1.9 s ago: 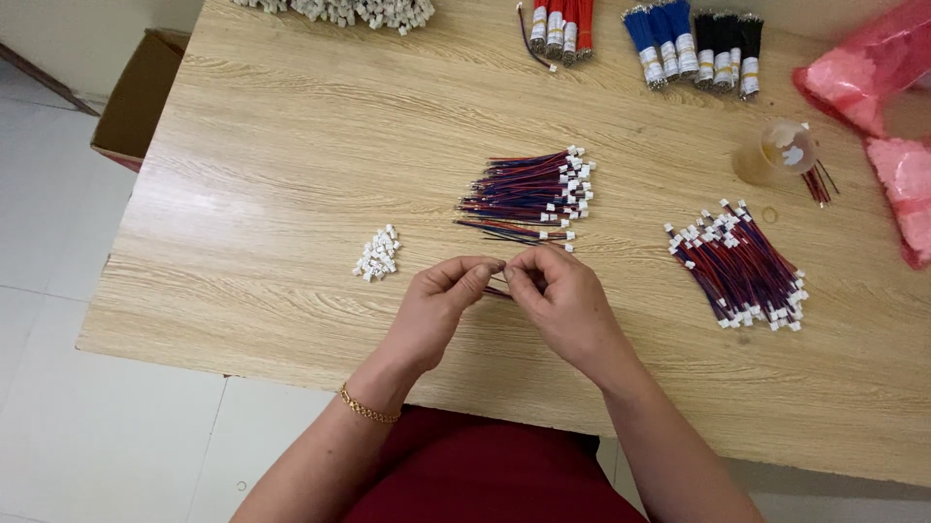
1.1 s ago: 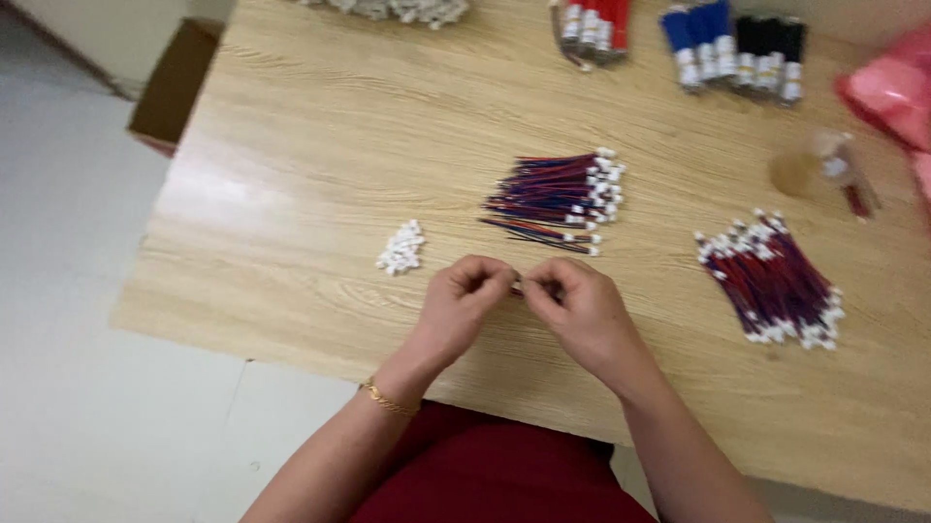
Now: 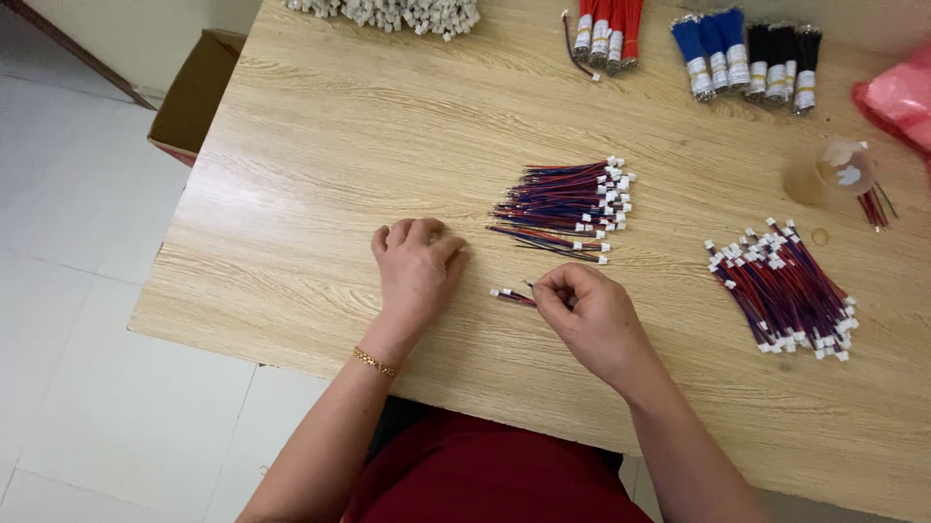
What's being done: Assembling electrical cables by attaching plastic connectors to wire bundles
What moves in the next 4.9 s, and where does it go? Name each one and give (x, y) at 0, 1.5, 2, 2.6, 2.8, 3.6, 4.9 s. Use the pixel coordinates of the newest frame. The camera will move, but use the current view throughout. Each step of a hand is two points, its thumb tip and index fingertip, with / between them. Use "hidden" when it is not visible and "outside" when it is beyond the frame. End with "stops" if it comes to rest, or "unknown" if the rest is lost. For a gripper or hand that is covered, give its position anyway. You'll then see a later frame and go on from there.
red, blue and black wire cable: (559, 293) (560, 296) (558, 298) (556, 295) (556, 295) (560, 293) (539, 280)
left hand: (462, 255)/(460, 248) (511, 278)/(523, 270) (518, 279)/(524, 272) (514, 276)/(524, 270) (516, 278)/(522, 271) (522, 279)/(529, 272) (512, 262)/(521, 263)

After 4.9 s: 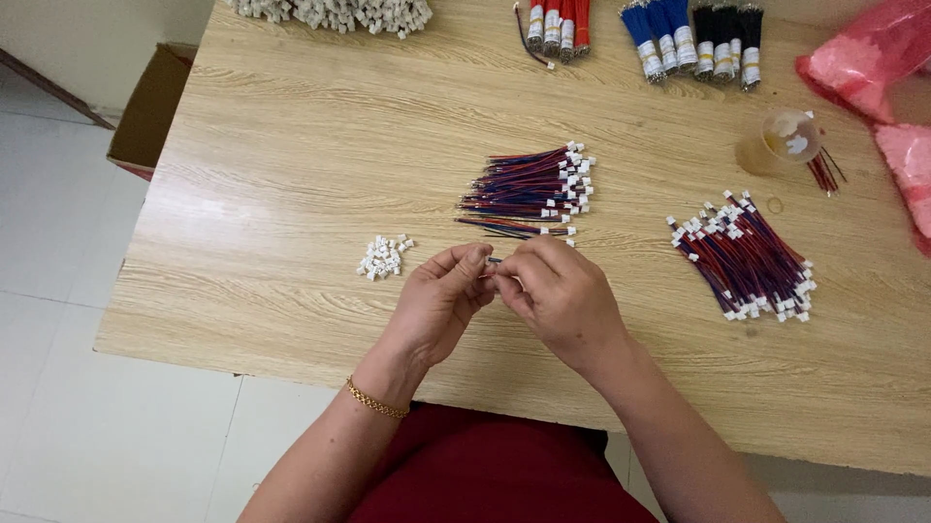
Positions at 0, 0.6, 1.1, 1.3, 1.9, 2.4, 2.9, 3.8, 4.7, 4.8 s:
red, blue and black wire cable: (503, 266) (508, 266) (509, 266) (509, 266) (513, 267) (507, 276) (507, 286) stops
red, blue and black wire cable: (511, 225) (511, 225) (511, 225) (511, 225) (511, 225) (511, 225) (505, 225) (522, 264) (506, 276) (508, 274)
left hand: (478, 251)/(488, 252) (481, 255)/(492, 252) (482, 256)/(493, 254) (483, 256)/(494, 255) (490, 257)/(497, 254) (485, 270)/(489, 267) (479, 269)/(484, 263) (519, 266)/(529, 270) (501, 276)/(501, 282) (498, 272)/(501, 275)
right hand: (502, 274)/(507, 276) (516, 266)/(518, 278) (517, 264)/(519, 278) (522, 263)/(519, 276) (526, 262)/(523, 278) (509, 276)/(514, 277) (539, 235)/(544, 225) (547, 265)/(544, 254) (512, 283)/(515, 281) (513, 282)/(518, 278)

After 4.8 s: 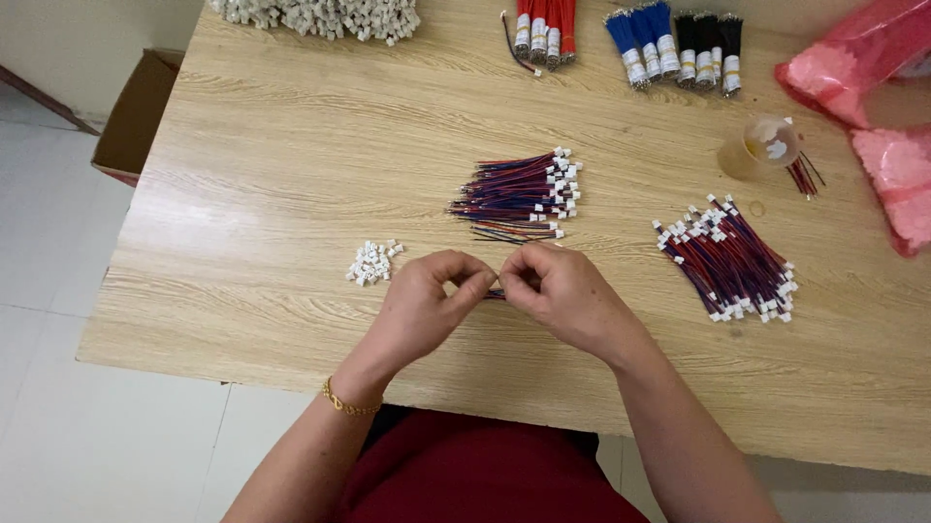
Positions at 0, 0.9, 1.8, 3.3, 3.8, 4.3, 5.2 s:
red, blue and black wire cable: (498, 278) (494, 263) (511, 282) (517, 285) (518, 287) (514, 287) (508, 284)
left hand: (488, 276)/(490, 279) (476, 266)/(477, 268) (402, 248)/(400, 247) (473, 278)/(479, 266) (475, 283)/(480, 272) stops
right hand: (502, 285)/(508, 282) (505, 269)/(504, 253) (492, 288)/(492, 287) (497, 293)/(501, 294) (496, 293)/(501, 295) (496, 294)/(501, 296) (489, 285)/(494, 288)

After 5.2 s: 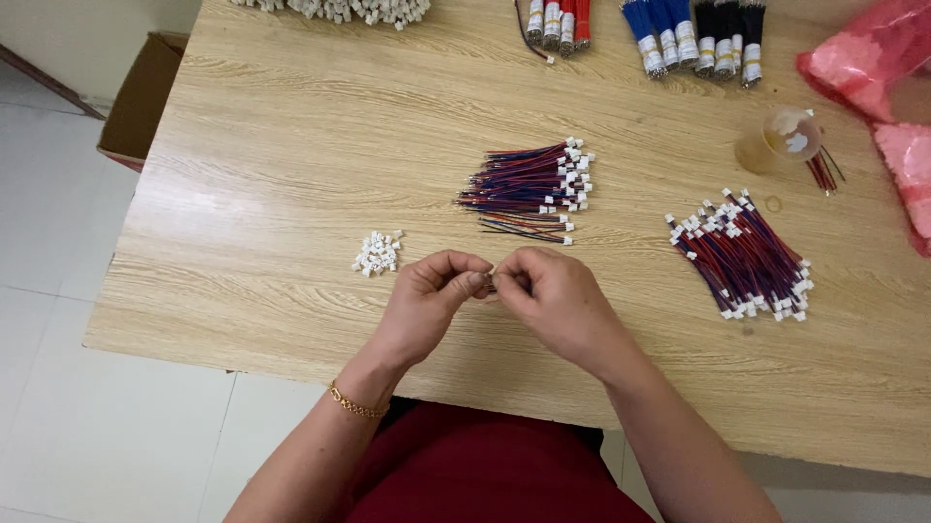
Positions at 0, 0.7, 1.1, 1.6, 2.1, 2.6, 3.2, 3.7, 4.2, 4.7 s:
red, blue and black wire cable: (516, 278) (519, 270) (517, 272) (501, 262) (505, 262) (501, 275) (514, 281) (514, 281) (514, 281) hidden
red, blue and black wire cable: (522, 232) (522, 232) (522, 232) (522, 232) (522, 232) (522, 232) (527, 231) (554, 255) (537, 242) (500, 260)
left hand: (482, 275)/(487, 267) (492, 269)/(495, 261) (490, 268)/(494, 261) (480, 254)/(487, 244) (483, 257)/(489, 250) (485, 276)/(489, 267) (473, 276)/(478, 262) (546, 258)/(551, 247) (468, 245)/(476, 249) (490, 260)/(493, 265)
right hand: (497, 279)/(502, 282) (503, 279)/(510, 283) (500, 274)/(504, 276) (497, 273)/(499, 272) (506, 264)/(512, 271) (494, 281)/(499, 281) (557, 252)/(564, 243) (559, 260)/(561, 253) (604, 248)/(614, 228) (510, 263)/(506, 263)

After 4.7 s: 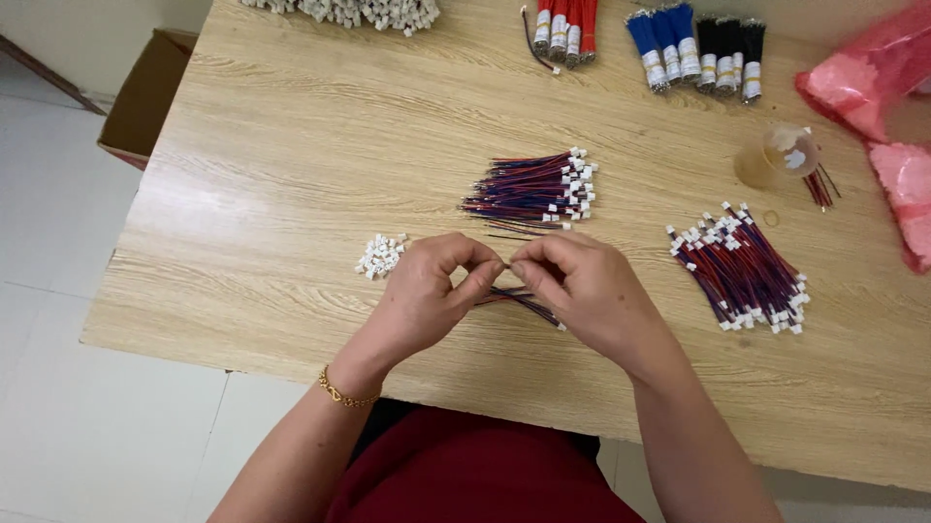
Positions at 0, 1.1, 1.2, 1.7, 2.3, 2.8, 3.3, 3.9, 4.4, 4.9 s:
red, blue and black wire cable: (509, 264) (498, 279) (499, 289) (533, 272) (538, 274) (537, 279) (536, 277) (536, 276) (535, 278) (522, 265)
small white plastic connector: hidden hidden hidden hidden (487, 256) (496, 270) (500, 273) (502, 271) (506, 277) (499, 265)
left hand: (499, 264)/(501, 269) (494, 279)/(492, 279) (492, 289)/(488, 293) (403, 239)/(398, 235) (490, 263)/(487, 243) (490, 273)/(499, 258) (491, 273)/(499, 262) (495, 270)/(504, 261) (502, 275)/(513, 267) (491, 261)/(502, 254)
right hand: (519, 268)/(514, 268) (504, 278)/(501, 273) (503, 290)/(501, 287) (514, 275)/(513, 275) (514, 276)/(515, 277) (515, 280)/(520, 283) (516, 281)/(521, 283) (519, 280)/(522, 280) (521, 281)/(527, 285) (518, 270)/(514, 271)

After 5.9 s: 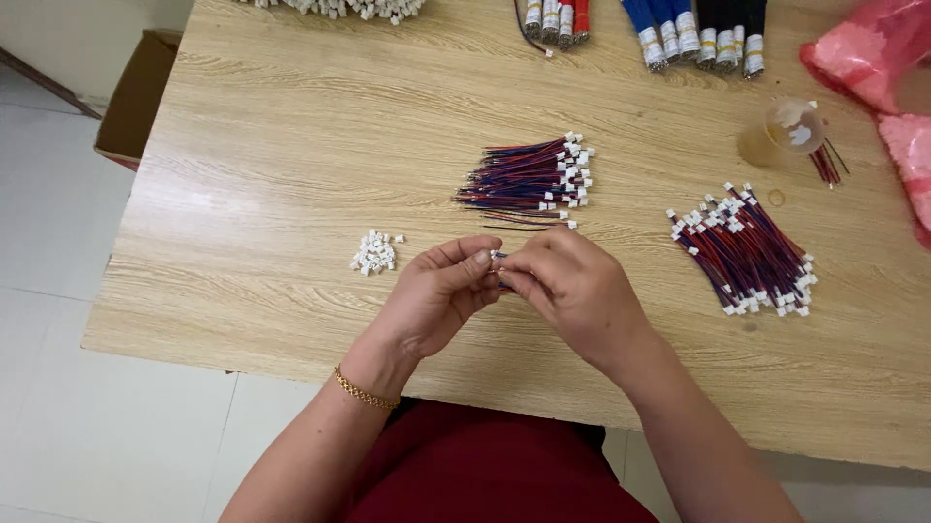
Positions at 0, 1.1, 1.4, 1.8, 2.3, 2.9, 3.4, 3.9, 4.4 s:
red, blue and black wire cable: (527, 227) (527, 227) (527, 227) (527, 227) (531, 223) (547, 262) (520, 258) (502, 260) (503, 252)
left hand: (486, 258)/(497, 248) (487, 260)/(492, 250) (489, 257)/(496, 247) (488, 269)/(497, 260) (471, 256)/(481, 243) (537, 262)/(544, 261) (483, 260)/(488, 263) (489, 263)/(491, 252) (491, 255)/(490, 250)
right hand: (509, 271)/(506, 267) (514, 257)/(518, 267) (513, 252)/(515, 261) (526, 259)/(529, 256) (562, 238)/(568, 227) (566, 265)/(561, 257) (549, 254)/(546, 236) (514, 264)/(513, 263) (514, 255)/(512, 236)

